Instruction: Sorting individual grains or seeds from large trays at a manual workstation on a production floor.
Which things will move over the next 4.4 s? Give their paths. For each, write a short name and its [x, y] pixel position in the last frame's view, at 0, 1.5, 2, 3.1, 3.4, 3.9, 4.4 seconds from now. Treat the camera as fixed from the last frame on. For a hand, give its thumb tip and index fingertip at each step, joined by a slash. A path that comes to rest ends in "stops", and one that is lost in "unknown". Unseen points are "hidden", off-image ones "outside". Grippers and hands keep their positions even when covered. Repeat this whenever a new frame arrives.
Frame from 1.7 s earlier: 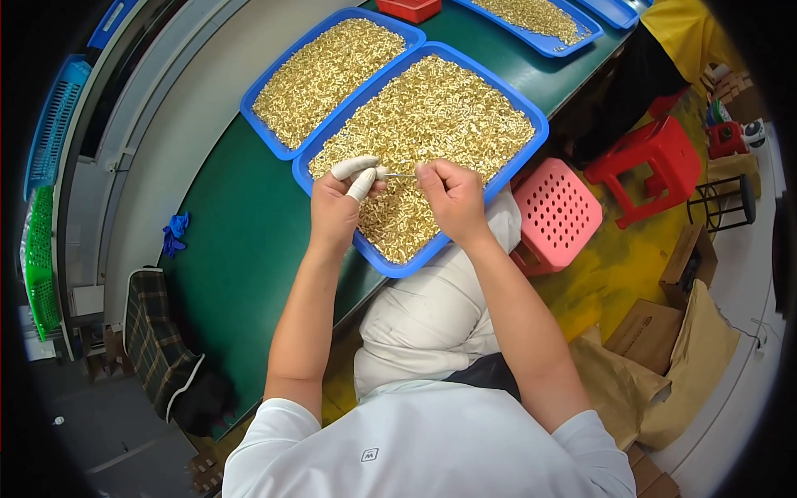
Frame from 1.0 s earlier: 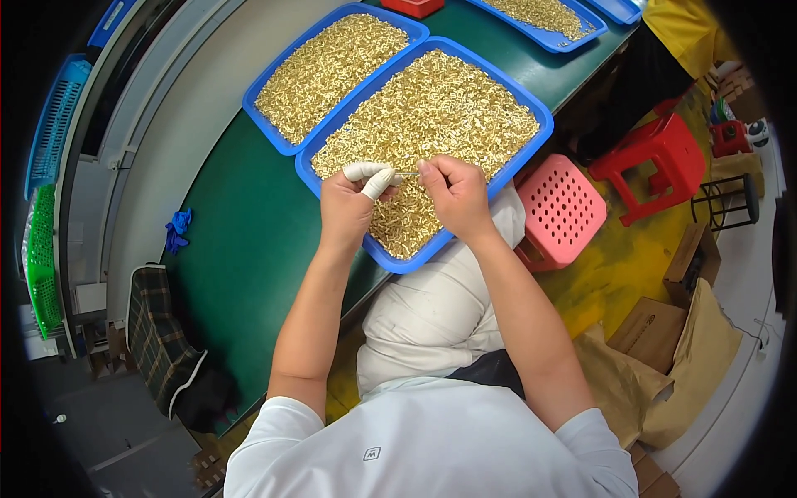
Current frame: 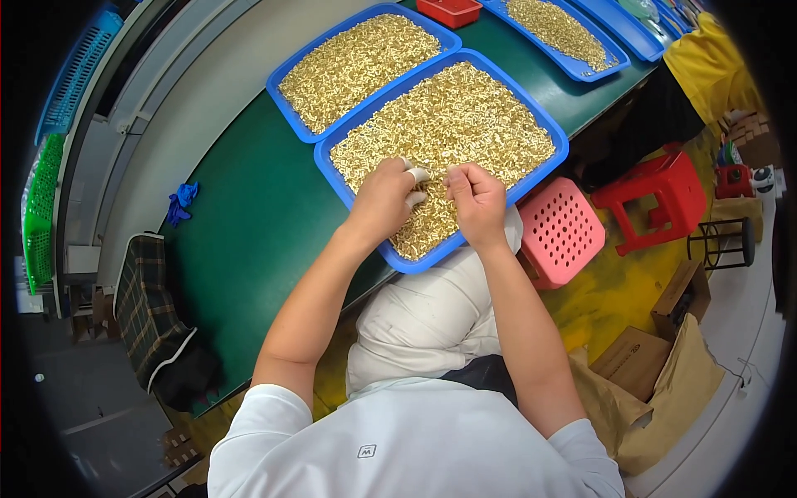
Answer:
left hand: [422, 192]/[423, 173] [405, 170]/[409, 159] [407, 186]/[405, 179] [409, 169]/[405, 172] [416, 169]/[411, 169] [411, 200]/[412, 179] [403, 169]/[409, 166]
right hand: [451, 168]/[445, 184] [444, 169]/[440, 182] [441, 169]/[438, 184] [433, 172]/[435, 186] [432, 175]/[434, 185] [441, 169]/[440, 182] [441, 170]/[438, 184]

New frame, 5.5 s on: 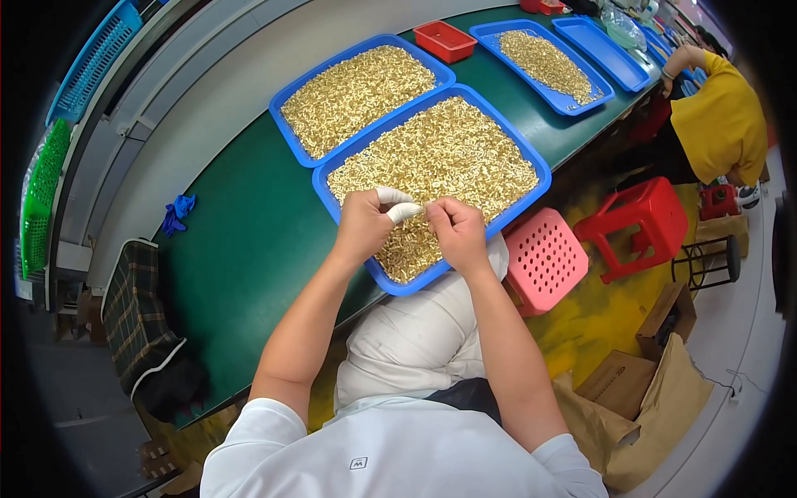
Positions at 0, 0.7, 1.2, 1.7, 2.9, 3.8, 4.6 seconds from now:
thin metal pin: [423, 207] [428, 194] [360, 98] [435, 177] [424, 198] [421, 202] [415, 189]
left hand: [415, 207]/[412, 206] [400, 200]/[397, 189] [401, 201]/[402, 195] [422, 223]/[420, 196] [409, 201]/[411, 190] [403, 196]/[405, 192] [398, 219]/[400, 211]
right hand: [427, 204]/[428, 217] [445, 186]/[440, 207] [367, 84]/[387, 95] [448, 159]/[441, 181] [436, 193]/[433, 209] [429, 199]/[430, 210] [424, 190]/[431, 208]

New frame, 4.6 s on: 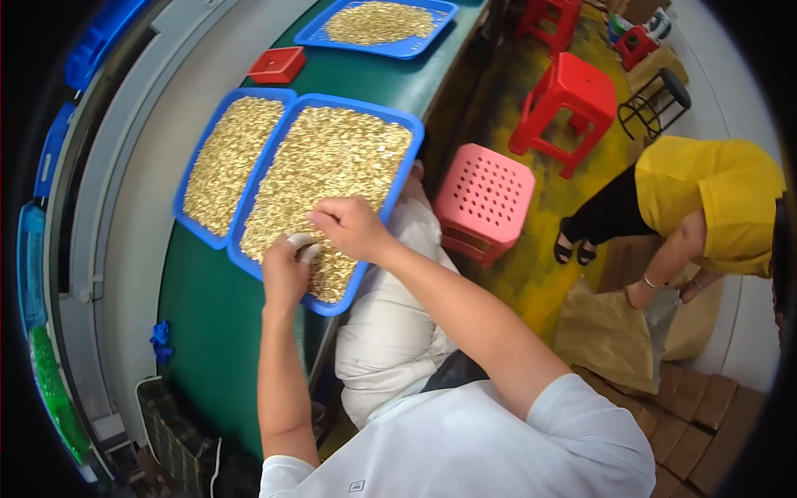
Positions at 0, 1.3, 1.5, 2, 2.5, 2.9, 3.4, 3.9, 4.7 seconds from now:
thin metal pin: [303, 218] [310, 224] [312, 222] [310, 223] [308, 226] [315, 224] [314, 206] [226, 154] [314, 212]
left hand: [314, 248]/[310, 240] [290, 230]/[291, 221] [291, 227]/[292, 219] [301, 227]/[301, 220] [292, 226]/[293, 224] [306, 221]/[304, 221] [303, 231]/[299, 226] stops
right hand: [309, 214]/[327, 224] [319, 212]/[328, 221] [320, 211]/[328, 221] [317, 215]/[328, 222] [316, 216]/[325, 225] [318, 219]/[327, 227] [318, 185]/[329, 207] [222, 143]/[244, 143] [321, 204]/[323, 209]

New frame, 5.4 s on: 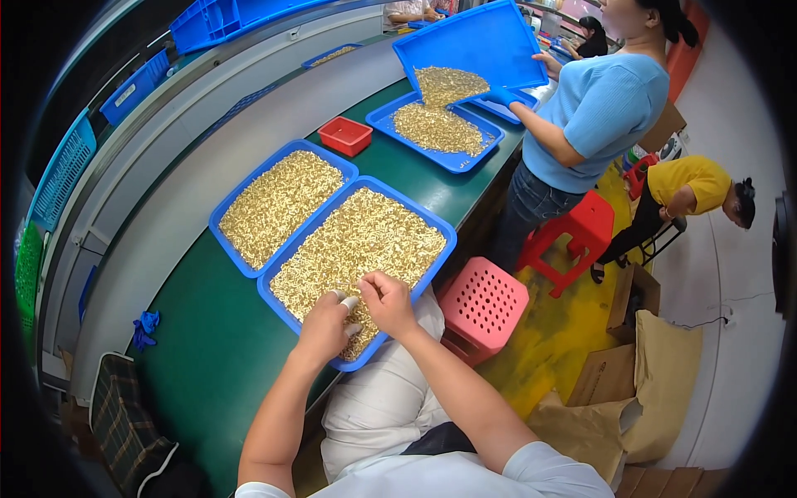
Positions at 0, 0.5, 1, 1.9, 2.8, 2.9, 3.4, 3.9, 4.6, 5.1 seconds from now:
left hand: [357, 323]/[354, 305] [349, 319]/[343, 293] [344, 301]/[344, 294] [330, 288]/[330, 279] [346, 319]/[345, 296] [346, 317]/[344, 303] [332, 291]/[331, 286] [328, 288]/[327, 280] stops

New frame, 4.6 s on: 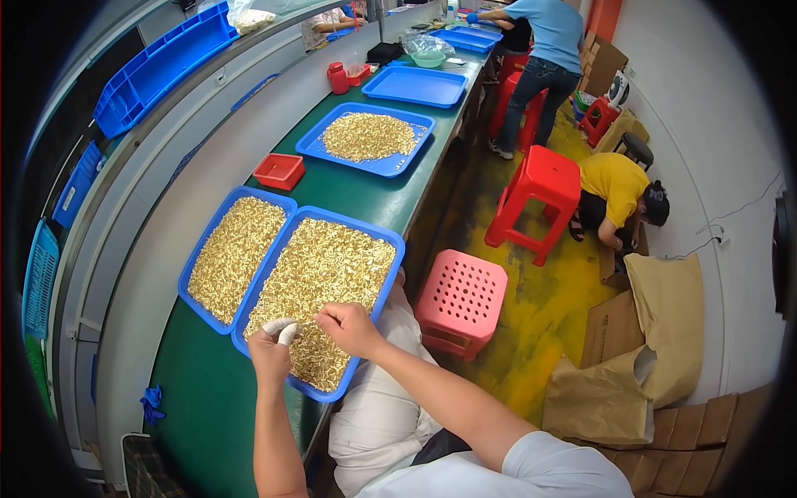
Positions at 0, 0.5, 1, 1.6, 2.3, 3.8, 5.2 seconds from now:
thin metal pin: [309, 322] [307, 317] [304, 316] [307, 314] [308, 321] [313, 318] [331, 320]
left hand: [294, 323]/[293, 319] [294, 322]/[295, 319] [288, 318]/[290, 310] [291, 317]/[294, 311] [297, 316]/[306, 323] [299, 321]/[298, 314] [324, 324]/[317, 314]

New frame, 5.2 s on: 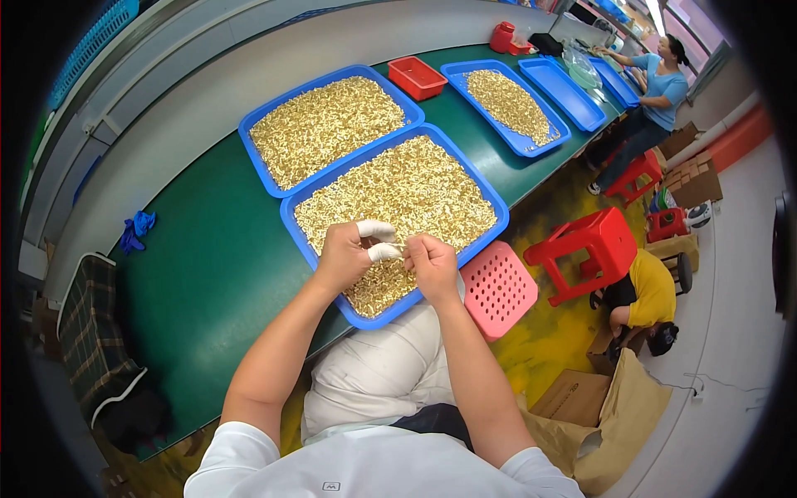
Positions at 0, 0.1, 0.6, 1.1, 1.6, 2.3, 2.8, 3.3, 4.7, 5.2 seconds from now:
thin metal pin: [398, 245] [401, 241] [349, 118] [374, 193] [387, 238] [394, 249] [398, 254] [410, 240] [397, 229] [385, 236]
left hand: [392, 246]/[389, 231] [386, 238]/[383, 223] [384, 230]/[385, 221] [362, 217]/[357, 200] [375, 246]/[375, 236] [387, 261]/[389, 240] [389, 264]/[396, 253] [390, 256]/[391, 233] [375, 233]/[380, 211] [369, 250]/[371, 233]
right hand: [411, 235]/[404, 252] [417, 231]/[409, 250] [358, 105]/[374, 120] [383, 178]/[384, 204] [395, 230]/[394, 256] [403, 242]/[396, 267] [402, 247]/[395, 270] [424, 228]/[418, 256] [408, 223]/[401, 241] [397, 234]/[395, 246]

